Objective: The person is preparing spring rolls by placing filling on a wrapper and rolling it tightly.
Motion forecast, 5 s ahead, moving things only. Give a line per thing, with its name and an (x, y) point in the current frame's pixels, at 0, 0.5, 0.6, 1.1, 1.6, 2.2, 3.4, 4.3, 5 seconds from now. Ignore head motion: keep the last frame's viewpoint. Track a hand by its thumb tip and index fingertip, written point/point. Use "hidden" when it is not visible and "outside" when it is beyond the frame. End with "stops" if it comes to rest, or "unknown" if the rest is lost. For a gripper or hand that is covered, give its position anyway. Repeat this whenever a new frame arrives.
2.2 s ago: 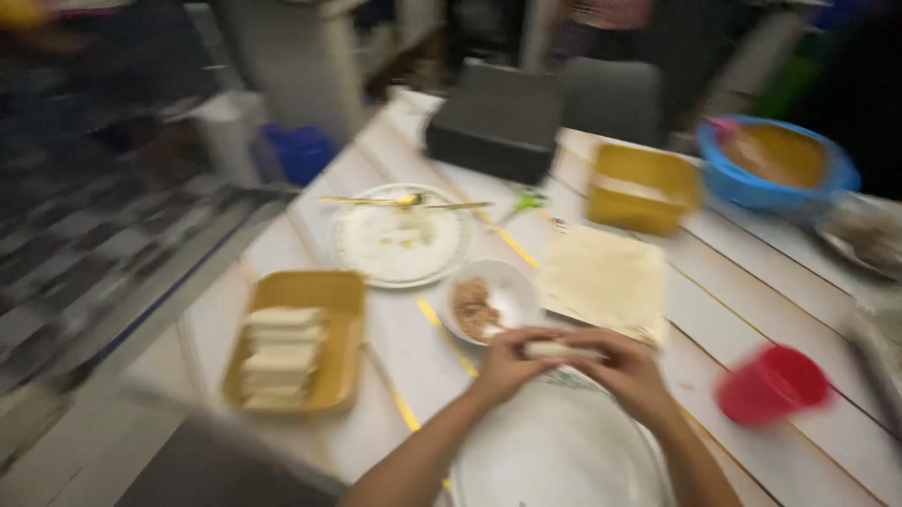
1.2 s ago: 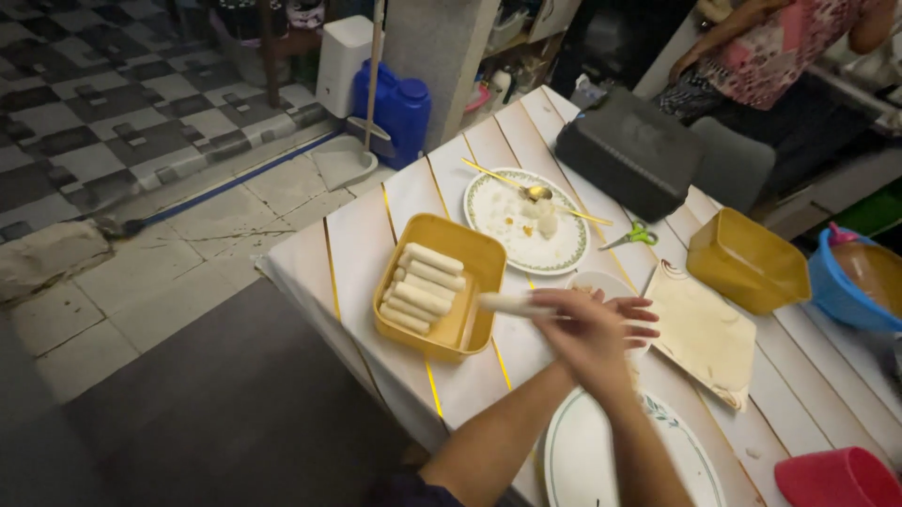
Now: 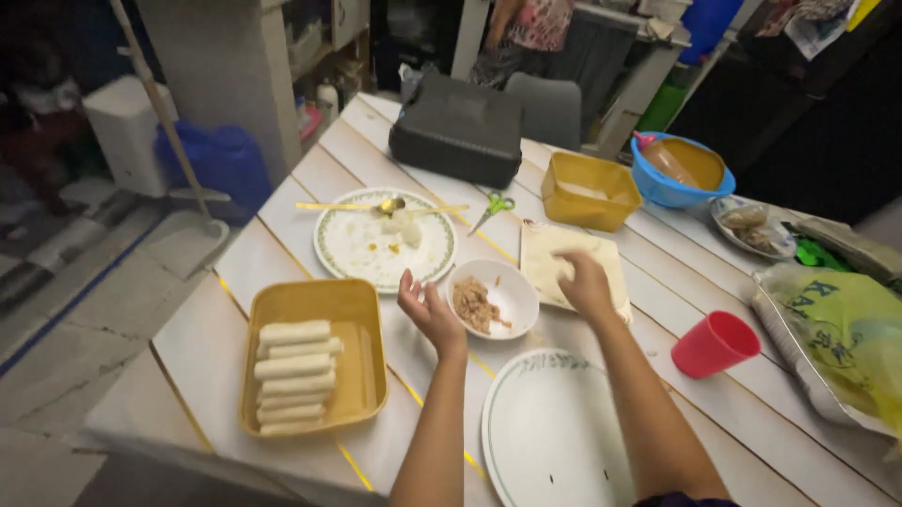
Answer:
thin spring roll wrapper: (564, 268) (573, 263) (574, 262) (571, 263) (574, 263) (569, 265) (569, 252) (589, 256) (620, 269)
left hand: (430, 287)/(407, 274) (437, 278)/(422, 266) (437, 278)/(422, 267) (439, 281)/(428, 267) (442, 282)/(431, 267) (567, 317)/(572, 300) (582, 305)/(567, 288) (573, 288)/(555, 267) (570, 287)/(552, 268)
right hand: (559, 279)/(555, 258) (573, 295)/(571, 293) (577, 293)/(574, 289) (584, 271)/(587, 262) (568, 289)/(567, 282) (588, 270)/(586, 267) (576, 244)/(587, 238) (620, 244)/(624, 253) (657, 262)/(653, 278)

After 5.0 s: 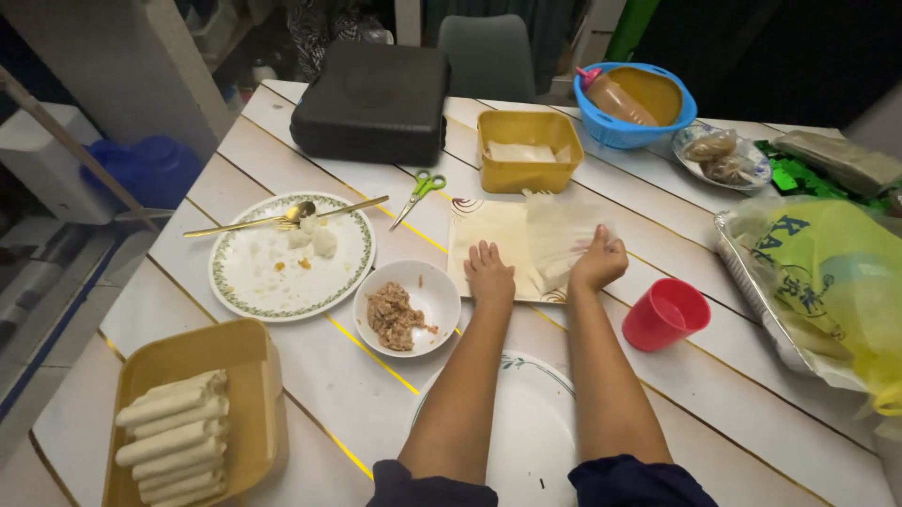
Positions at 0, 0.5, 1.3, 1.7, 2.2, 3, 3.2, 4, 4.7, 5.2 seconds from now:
thin spring roll wrapper: (564, 237) (573, 233) (597, 217) (648, 209) (624, 304) (522, 437) (511, 463) (507, 491) hidden hidden
left hand: (511, 266)/(491, 246) (512, 266)/(491, 246) (512, 265)/(493, 246) (511, 266)/(492, 246) (565, 255)/(558, 201) (439, 444)/(476, 428) (434, 494)/(465, 471) (344, 324)/(329, 301) (356, 322)/(352, 300) (352, 325)/(353, 301)
right hand: (597, 226)/(595, 245) (610, 218)/(605, 236) (653, 196)/(648, 211) (708, 185)/(706, 203) (660, 254)/(660, 263) (600, 459)/(573, 447) (582, 504)/(540, 480) (484, 363)/(470, 349) (424, 321)/(423, 324) (419, 323)/(419, 320)

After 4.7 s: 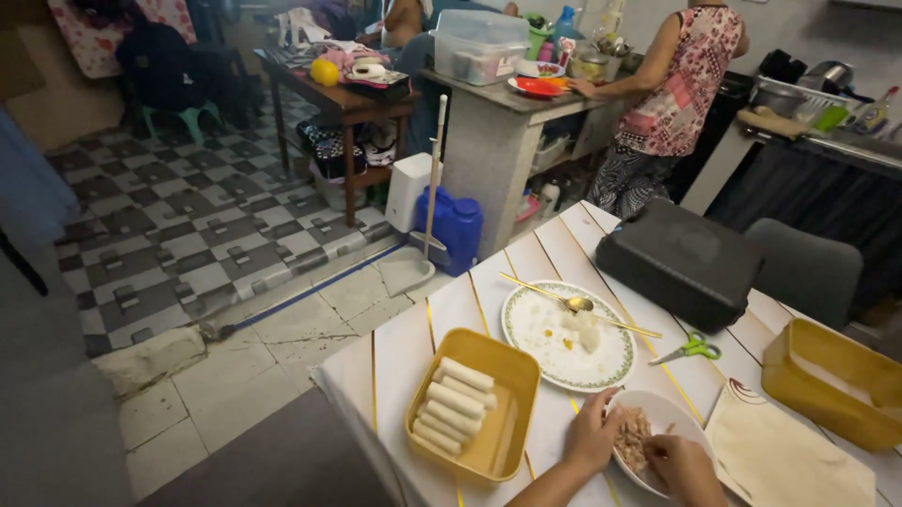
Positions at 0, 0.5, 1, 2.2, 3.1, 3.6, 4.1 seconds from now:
right hand: (652, 456)/(647, 458) (653, 454)/(651, 451) (651, 441)/(653, 454) (668, 441)/(662, 432) (655, 446)/(652, 447) (653, 451)/(653, 434) (667, 435)/(657, 432)

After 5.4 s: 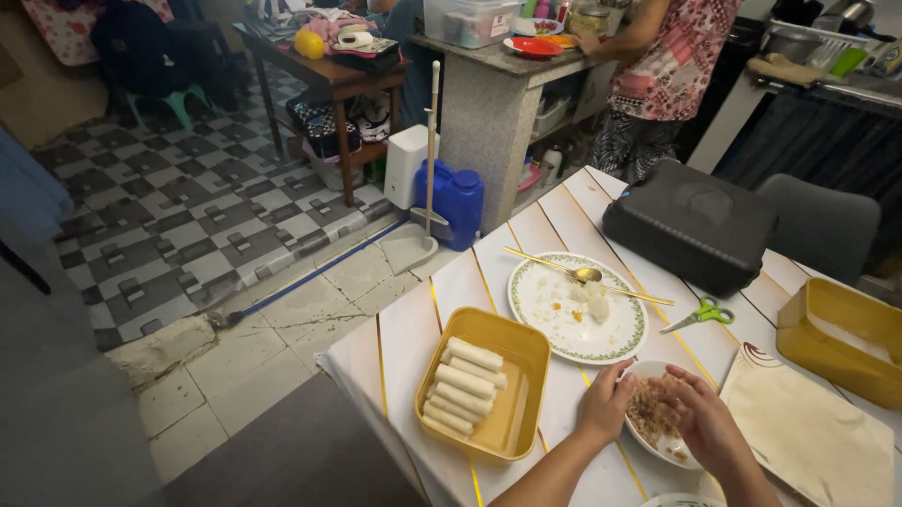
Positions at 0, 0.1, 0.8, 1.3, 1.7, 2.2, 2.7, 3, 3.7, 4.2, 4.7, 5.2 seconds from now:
right hand: (675, 384)/(668, 370) (669, 390)/(673, 372) (661, 393)/(670, 384) (656, 389)/(668, 412) (664, 398)/(657, 392) (673, 391)/(655, 389) (667, 387)/(669, 373) (675, 395)/(663, 382) (679, 387)/(677, 386) (707, 388)/(698, 375) (686, 388)/(692, 381) (695, 405)/(679, 388)

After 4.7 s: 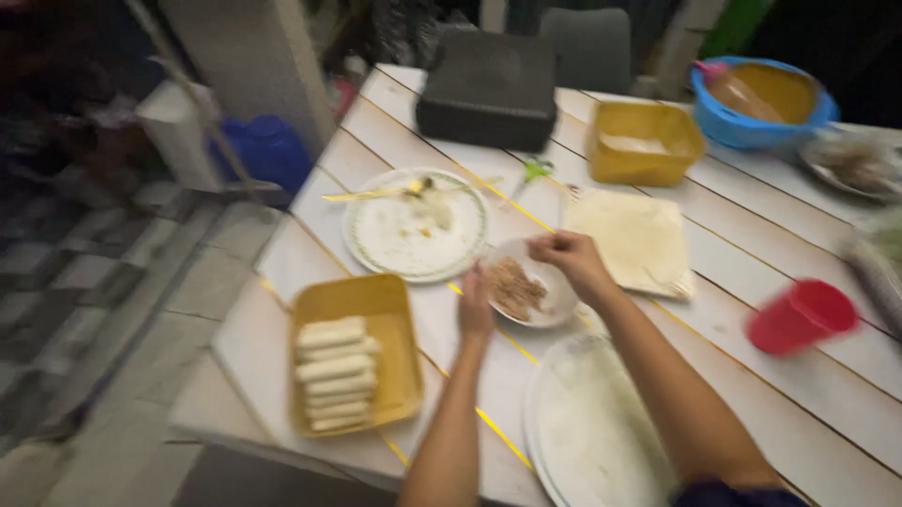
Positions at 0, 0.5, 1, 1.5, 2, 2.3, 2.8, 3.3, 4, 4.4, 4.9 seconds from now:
thin spring roll wrapper: (599, 425) (599, 425) (599, 425) (599, 425) (599, 425) (599, 425) (599, 425) (599, 425) (657, 422) (635, 414) (629, 412)
small portion of meat filling: hidden hidden hidden hidden hidden hidden (533, 279) (546, 257) (685, 435) (689, 435) (640, 442)
left hand: (480, 271)/(483, 263) (479, 265)/(480, 250) (478, 265)/(479, 250) (478, 267)/(480, 251) (479, 267)/(480, 251) (478, 267)/(481, 252) (478, 268)/(481, 252) (483, 264)/(485, 255) (603, 452)/(608, 438) outside/(659, 500) (610, 470)/(619, 453)
right hand: (525, 252)/(529, 242) (539, 261)/(523, 253) (528, 255)/(520, 246) (523, 274)/(517, 266) (533, 266)/(526, 263) (531, 283)/(531, 284) (533, 280)/(524, 278) (540, 254)/(535, 242) (689, 438)/(679, 422) (692, 439)/(683, 425) (653, 443)/(641, 430)

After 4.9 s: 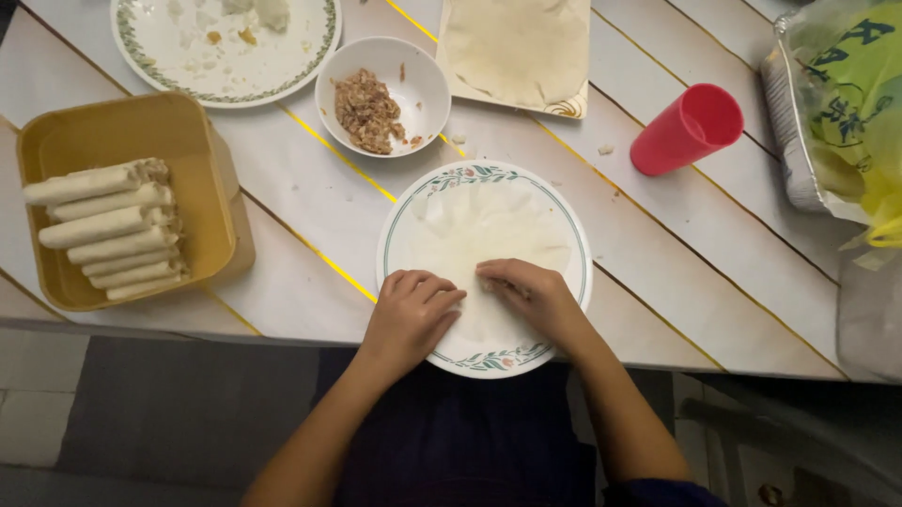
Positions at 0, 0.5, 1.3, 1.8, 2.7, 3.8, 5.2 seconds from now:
left hand: (453, 313)/(461, 296) (449, 318)/(457, 300) (480, 293)/(483, 289) (484, 300)/(491, 263) (468, 279)/(461, 244) (376, 336)/(373, 316) (361, 392)/(357, 354)
right hand: (489, 285)/(476, 273) (487, 307)/(474, 276) (498, 298)/(493, 296) (500, 301)/(490, 289) (522, 287)/(528, 259) (609, 336)/(625, 317) unknown

